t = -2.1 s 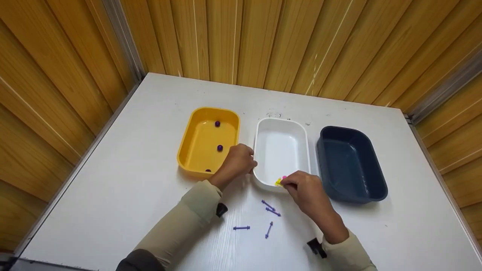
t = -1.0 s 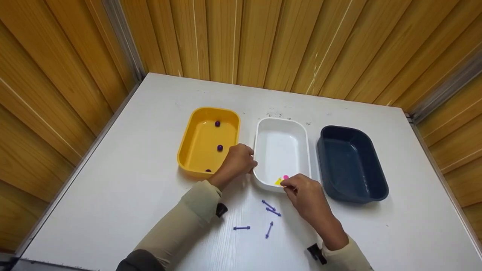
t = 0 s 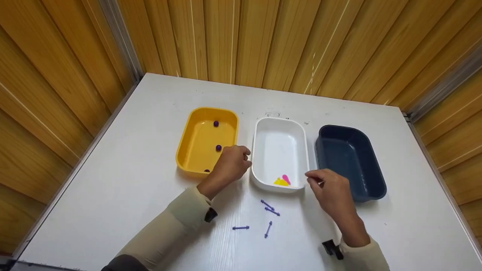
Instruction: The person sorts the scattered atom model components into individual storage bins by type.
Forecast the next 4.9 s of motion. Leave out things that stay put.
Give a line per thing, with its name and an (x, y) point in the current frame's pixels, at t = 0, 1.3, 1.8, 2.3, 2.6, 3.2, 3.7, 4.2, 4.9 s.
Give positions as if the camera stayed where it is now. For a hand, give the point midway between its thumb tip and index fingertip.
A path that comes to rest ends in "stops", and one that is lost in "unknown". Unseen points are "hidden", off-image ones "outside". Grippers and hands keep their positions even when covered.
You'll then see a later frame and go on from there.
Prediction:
purple connector stick: (240, 227) (243, 227) (246, 224) (249, 225) (268, 218) (307, 204) (336, 190) hidden hidden
left hand: (256, 162) (242, 228) (241, 223) (245, 224) (262, 217) (305, 205) (335, 192) (343, 189) (339, 188)
right hand: (312, 181) (388, 181) stops

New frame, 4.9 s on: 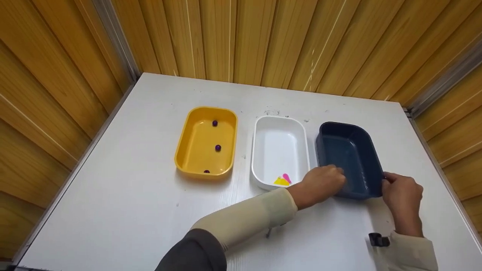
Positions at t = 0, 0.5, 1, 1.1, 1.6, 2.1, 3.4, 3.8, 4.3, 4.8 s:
purple connector stick: hidden hidden hidden hidden (271, 207) (271, 208) (311, 193) (334, 187) hidden hidden
left hand: (341, 186) (331, 194) (293, 206) (280, 203) (267, 202) (269, 201) (304, 187) (327, 184) (339, 187) (342, 187)

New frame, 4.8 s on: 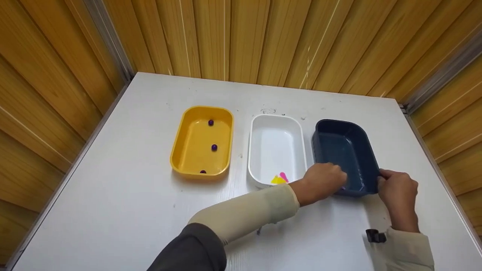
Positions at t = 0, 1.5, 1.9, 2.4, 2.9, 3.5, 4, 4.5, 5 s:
purple connector stick: (271, 221) (271, 221) (271, 221) (271, 222) (274, 220) (287, 219) (308, 205) (330, 190) hidden
left hand: (339, 185) (303, 206) (280, 215) (272, 213) (275, 213) (288, 211) (305, 197) (328, 185) (335, 182)

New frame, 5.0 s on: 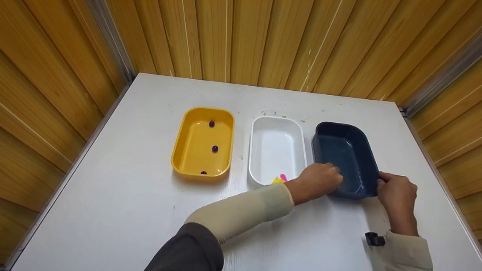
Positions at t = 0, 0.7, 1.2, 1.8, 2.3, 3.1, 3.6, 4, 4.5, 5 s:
purple connector stick: (258, 232) (258, 232) (258, 232) (258, 232) (258, 232) (167, 169) (167, 169) (160, 169) (189, 154) (263, 165)
left hand: (335, 184) (338, 187) (326, 198) (279, 197) (219, 199) (167, 178) (164, 174) (158, 178) (191, 160) (264, 166)

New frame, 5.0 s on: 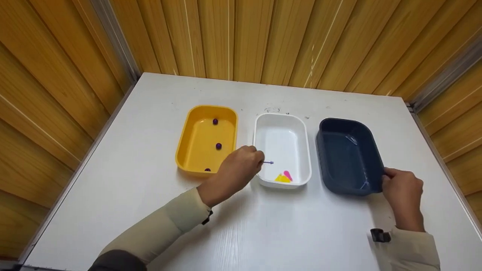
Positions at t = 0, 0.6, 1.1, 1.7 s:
purple connector stick: (266, 162) (315, 174) (340, 179) hidden
left hand: (267, 163) (311, 170) (333, 176) (339, 178)

